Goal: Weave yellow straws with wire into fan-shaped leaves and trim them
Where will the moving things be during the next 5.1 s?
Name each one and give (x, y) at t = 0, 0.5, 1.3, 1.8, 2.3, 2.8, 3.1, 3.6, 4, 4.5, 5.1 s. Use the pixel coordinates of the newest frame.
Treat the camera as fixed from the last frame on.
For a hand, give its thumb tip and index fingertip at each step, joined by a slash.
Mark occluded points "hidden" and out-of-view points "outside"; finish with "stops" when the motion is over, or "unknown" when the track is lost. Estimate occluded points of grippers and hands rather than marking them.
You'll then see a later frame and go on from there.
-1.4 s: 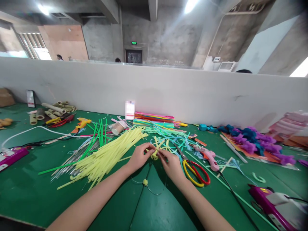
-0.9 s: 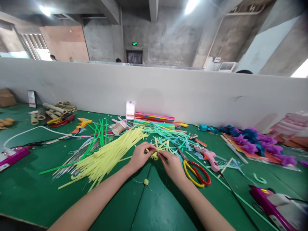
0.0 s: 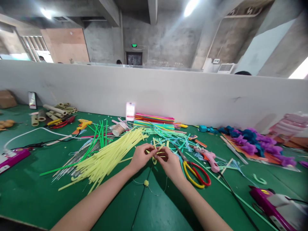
left hand: (157, 150)/(157, 152) (158, 151)/(158, 152) (151, 149)/(149, 149) (149, 148)/(147, 149) (154, 154)/(152, 154) (157, 172)/(155, 160) (156, 163)/(153, 160) (152, 158)/(152, 158) (152, 157)/(152, 155) (152, 156)/(154, 156) (154, 157)/(156, 157)
right hand: (156, 154)/(156, 150) (158, 154)/(158, 155) (159, 157)/(163, 158) (160, 156)/(163, 156) (158, 156)/(161, 154) (158, 156)/(160, 153) (159, 162)/(156, 151) (158, 164)/(160, 165) (158, 160)/(159, 163) (158, 158)/(158, 162) (158, 158)/(155, 160)

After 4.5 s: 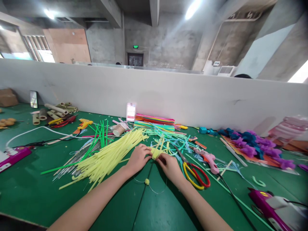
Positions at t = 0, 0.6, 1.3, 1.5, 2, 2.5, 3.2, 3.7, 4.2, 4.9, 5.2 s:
left hand: (153, 157)/(154, 157) (154, 158)/(156, 158) (145, 148)/(151, 141) (153, 154)/(158, 146) (154, 153)/(151, 152) (148, 155)/(145, 156) (153, 159)/(153, 156) (158, 160)/(156, 159) (156, 157)/(153, 158) (153, 159)/(151, 159) (152, 159)/(150, 159)
right hand: (158, 159)/(158, 162) (158, 159)/(156, 161) (164, 154)/(158, 147) (164, 155)/(156, 146) (163, 156)/(156, 148) (162, 156)/(156, 149) (158, 157)/(155, 151) (161, 154)/(159, 155) (161, 158)/(157, 156) (161, 157)/(159, 160) (162, 158)/(160, 162)

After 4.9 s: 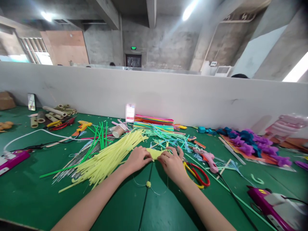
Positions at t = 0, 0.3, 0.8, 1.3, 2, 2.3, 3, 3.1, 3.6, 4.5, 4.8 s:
yellow woven pipe-cleaner leaf: (155, 154) (154, 154) (153, 155) (153, 157) (153, 155) (152, 156) (149, 162) (148, 164) (144, 144) (150, 160) (149, 164)
small yellow ball on thin wire: (148, 184) (145, 184) (136, 178) (132, 177) (132, 177) (133, 178) (133, 203) (132, 211) (157, 184) (178, 198) (179, 205)
left hand: (153, 160)/(151, 160) (152, 160)/(149, 160) (149, 160)/(147, 159) (148, 159)/(146, 159) (148, 159)/(145, 159) (146, 162)/(148, 151) (147, 166)/(147, 153) (146, 169)/(146, 157) (145, 146)/(141, 142) (154, 168)/(154, 157) (158, 174)/(157, 163)
right hand: (161, 158)/(159, 161) (161, 159)/(160, 162) (160, 162)/(159, 165) (161, 167)/(158, 169) (160, 164)/(157, 167) (157, 163)/(158, 160) (154, 170)/(150, 159) (152, 171)/(150, 159) (164, 151)/(167, 151) (159, 164)/(158, 164) (159, 166)/(158, 166)

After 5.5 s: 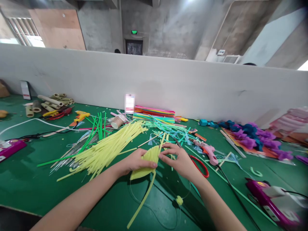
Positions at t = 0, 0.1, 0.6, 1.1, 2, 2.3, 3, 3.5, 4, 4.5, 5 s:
yellow woven pipe-cleaner leaf: (147, 161) (147, 161) (147, 161) (147, 162) (143, 162) (142, 163) (142, 165) (141, 168) (141, 169) (143, 169) (140, 166)
small yellow ball on thin wire: (180, 201) (179, 201) (179, 200) (180, 201) (173, 203) (173, 205) (174, 207) (174, 207) (174, 207) (175, 212) (174, 193)
left hand: (159, 166)/(158, 163) (159, 166)/(158, 162) (160, 166)/(160, 161) (160, 165)/(155, 165) (156, 165)/(151, 164) (157, 162)/(154, 161) (158, 162)/(155, 161) (157, 157)/(155, 160) (157, 157)/(154, 159) (159, 160)/(158, 161) (153, 150)/(153, 154)
right hand: (159, 155)/(159, 156) (159, 157)/(158, 158) (158, 158)/(158, 160) (163, 149)/(164, 146) (157, 150)/(155, 144) (156, 151)/(155, 145) (155, 152)/(154, 146) (155, 152)/(153, 147) (154, 151)/(152, 148) (160, 143)/(153, 143) (162, 149)/(158, 143)

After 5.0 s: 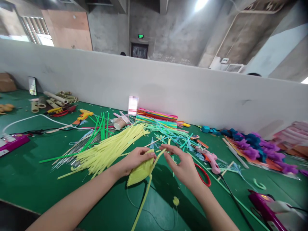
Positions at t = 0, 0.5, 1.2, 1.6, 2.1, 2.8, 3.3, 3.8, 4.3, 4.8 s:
yellow woven pipe-cleaner leaf: (142, 170) (142, 169) (143, 174) (145, 178) (144, 180) (143, 179) (143, 179) (142, 176) (142, 176) (144, 173)
small yellow ball on thin wire: (176, 201) (175, 197) (173, 221) (174, 230) outside outside (174, 229) (173, 226) stops
left hand: (156, 154)/(156, 158) (155, 152)/(155, 156) (158, 158)/(158, 166) (160, 163)/(161, 171) (161, 170)/(160, 175) (161, 169)/(160, 174) (160, 168)/(159, 174) (158, 165)/(158, 169) (159, 165)/(158, 168) (158, 165)/(155, 165)
right hand: (166, 154)/(161, 147) (163, 158)/(156, 149) (163, 155)/(158, 168) (160, 158)/(159, 162) (158, 157)/(157, 161) (158, 161)/(159, 165) (157, 158)/(159, 163) (158, 160)/(158, 163) (159, 159)/(157, 160) (160, 158)/(161, 160)

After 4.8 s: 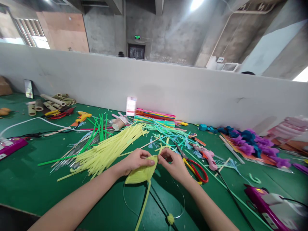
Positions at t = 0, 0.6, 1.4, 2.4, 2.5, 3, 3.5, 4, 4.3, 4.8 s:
small yellow ball on thin wire: (170, 219) (170, 209) (170, 211) (172, 217) (171, 217) (171, 222) (168, 229) (166, 228) stops
right hand: (158, 156)/(159, 159) (153, 162)/(155, 166) (153, 163)/(154, 166) (155, 157)/(155, 159) (155, 158)/(155, 159) (157, 152)/(156, 159) (155, 156)/(156, 163) (155, 158)/(158, 164) (155, 157)/(157, 163) (154, 159)/(157, 167)

